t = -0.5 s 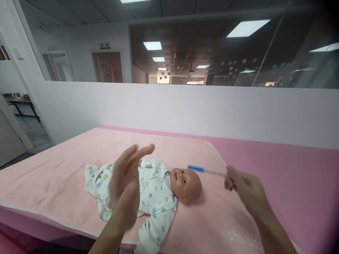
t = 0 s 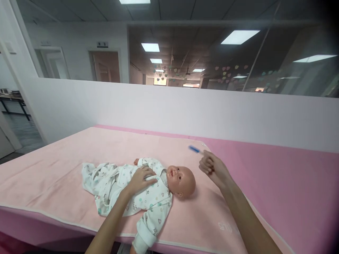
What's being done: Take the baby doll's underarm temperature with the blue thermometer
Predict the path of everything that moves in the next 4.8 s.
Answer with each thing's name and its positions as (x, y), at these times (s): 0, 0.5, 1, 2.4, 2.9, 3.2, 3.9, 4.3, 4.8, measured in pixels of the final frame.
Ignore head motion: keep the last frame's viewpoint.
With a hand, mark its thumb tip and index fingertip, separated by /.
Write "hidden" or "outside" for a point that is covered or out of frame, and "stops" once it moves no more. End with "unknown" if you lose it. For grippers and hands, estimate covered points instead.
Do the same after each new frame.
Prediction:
blue-capped thermometer: (199, 152) (298, 134) (202, 149) (183, 201) (194, 205) stops
left hand: (158, 178)/(157, 176) (156, 179)/(159, 177) (154, 178)/(157, 180) (156, 174)/(159, 177) (145, 182)/(149, 179) (143, 183)/(148, 181) (141, 186)/(146, 191) (142, 181)/(143, 179) (143, 181)/(146, 179)
right hand: (205, 148)/(217, 162) (236, 133)/(247, 155) (220, 140)/(238, 157) (181, 189)/(178, 193) (158, 182)/(157, 180) (157, 182)/(156, 180) (157, 183)/(155, 184) stops

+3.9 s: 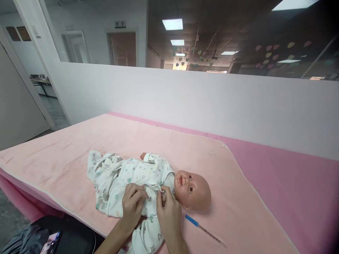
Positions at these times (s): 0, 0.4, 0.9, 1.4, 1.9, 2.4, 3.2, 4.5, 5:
left hand: (141, 190)/(147, 197) (143, 184)/(146, 182) (144, 185)/(149, 183) (146, 187)/(148, 182) (145, 187)/(147, 187) (144, 187)/(147, 186) (131, 187)/(133, 187) (123, 188)/(126, 184) (131, 181)/(132, 170)
right hand: (160, 190)/(158, 190) (160, 190)/(159, 189) (160, 191)/(158, 190) (161, 190)/(159, 190) (163, 190)/(160, 190) (168, 190)/(164, 190) (166, 190)/(163, 191) unknown

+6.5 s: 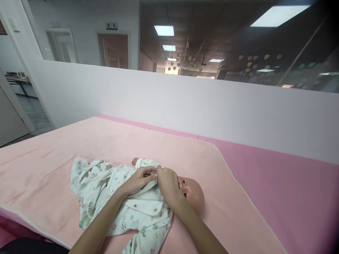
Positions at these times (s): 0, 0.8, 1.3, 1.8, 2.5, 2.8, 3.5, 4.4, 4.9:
left hand: (157, 173)/(160, 173) (145, 170)/(153, 160) (146, 159)/(147, 159) (147, 162)/(141, 173) (147, 162)/(141, 173) (147, 162)/(141, 172) (147, 162)/(141, 173) (147, 161)/(141, 173) (145, 159)/(142, 168)
right hand: (164, 175)/(159, 175) (163, 179)/(157, 178) (166, 191)/(164, 198) (175, 174)/(171, 176) (172, 170)/(164, 172) (172, 181)/(167, 183) (173, 167)/(168, 172) (171, 177)/(169, 180) (171, 172)/(168, 175)

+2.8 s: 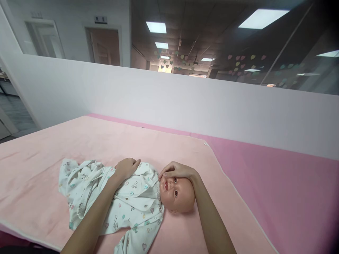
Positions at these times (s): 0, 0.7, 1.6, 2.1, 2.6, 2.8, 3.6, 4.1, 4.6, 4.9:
left hand: (140, 159)/(134, 170) (140, 159)/(134, 170) (140, 159)/(134, 170) (138, 157)/(136, 165) (135, 155)/(135, 161) (140, 156)/(141, 158) (146, 168)/(148, 164) (144, 168)/(147, 163) (150, 186)/(152, 182) (147, 192)/(149, 187)
right hand: (164, 176)/(159, 178) (165, 163)/(160, 168) (162, 172)/(161, 175) (162, 167)/(160, 171) (163, 172)/(168, 179) (163, 172)/(169, 179) (152, 185)/(152, 193) (155, 171)/(154, 175) (180, 160)/(177, 166) (177, 160)/(172, 160)

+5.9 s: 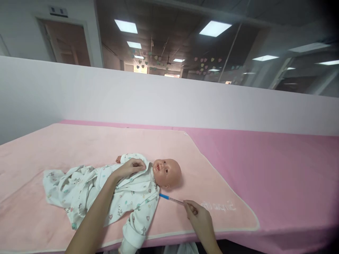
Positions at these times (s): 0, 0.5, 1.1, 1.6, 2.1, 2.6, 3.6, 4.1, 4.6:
left hand: (145, 168)/(145, 170) (145, 168)/(145, 169) (146, 169)/(145, 170) (147, 170)/(146, 172) (146, 172)/(145, 175) (145, 173)/(145, 175) (146, 174)/(145, 176) (144, 175)/(143, 176) (143, 183)/(147, 178)
right hand: (185, 201)/(183, 207) (184, 209)/(181, 203) (147, 186)/(140, 180) (147, 182)/(142, 178) (148, 179)/(143, 177) stops

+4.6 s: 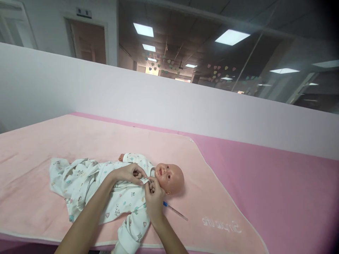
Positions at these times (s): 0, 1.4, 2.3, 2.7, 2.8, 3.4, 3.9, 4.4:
left hand: (144, 186)/(148, 181) (145, 178)/(143, 179) (134, 166)/(136, 169) (132, 185)/(133, 177) (132, 185)/(134, 178) (131, 186)/(128, 182) (132, 184)/(132, 181) (132, 183)/(133, 180)
right hand: (149, 181)/(146, 180) (150, 179)/(147, 181) (137, 181)/(131, 176) (137, 179)/(134, 181) (138, 179)/(135, 181) (136, 180)/(135, 178) (136, 180)/(133, 181) (136, 180)/(133, 181)

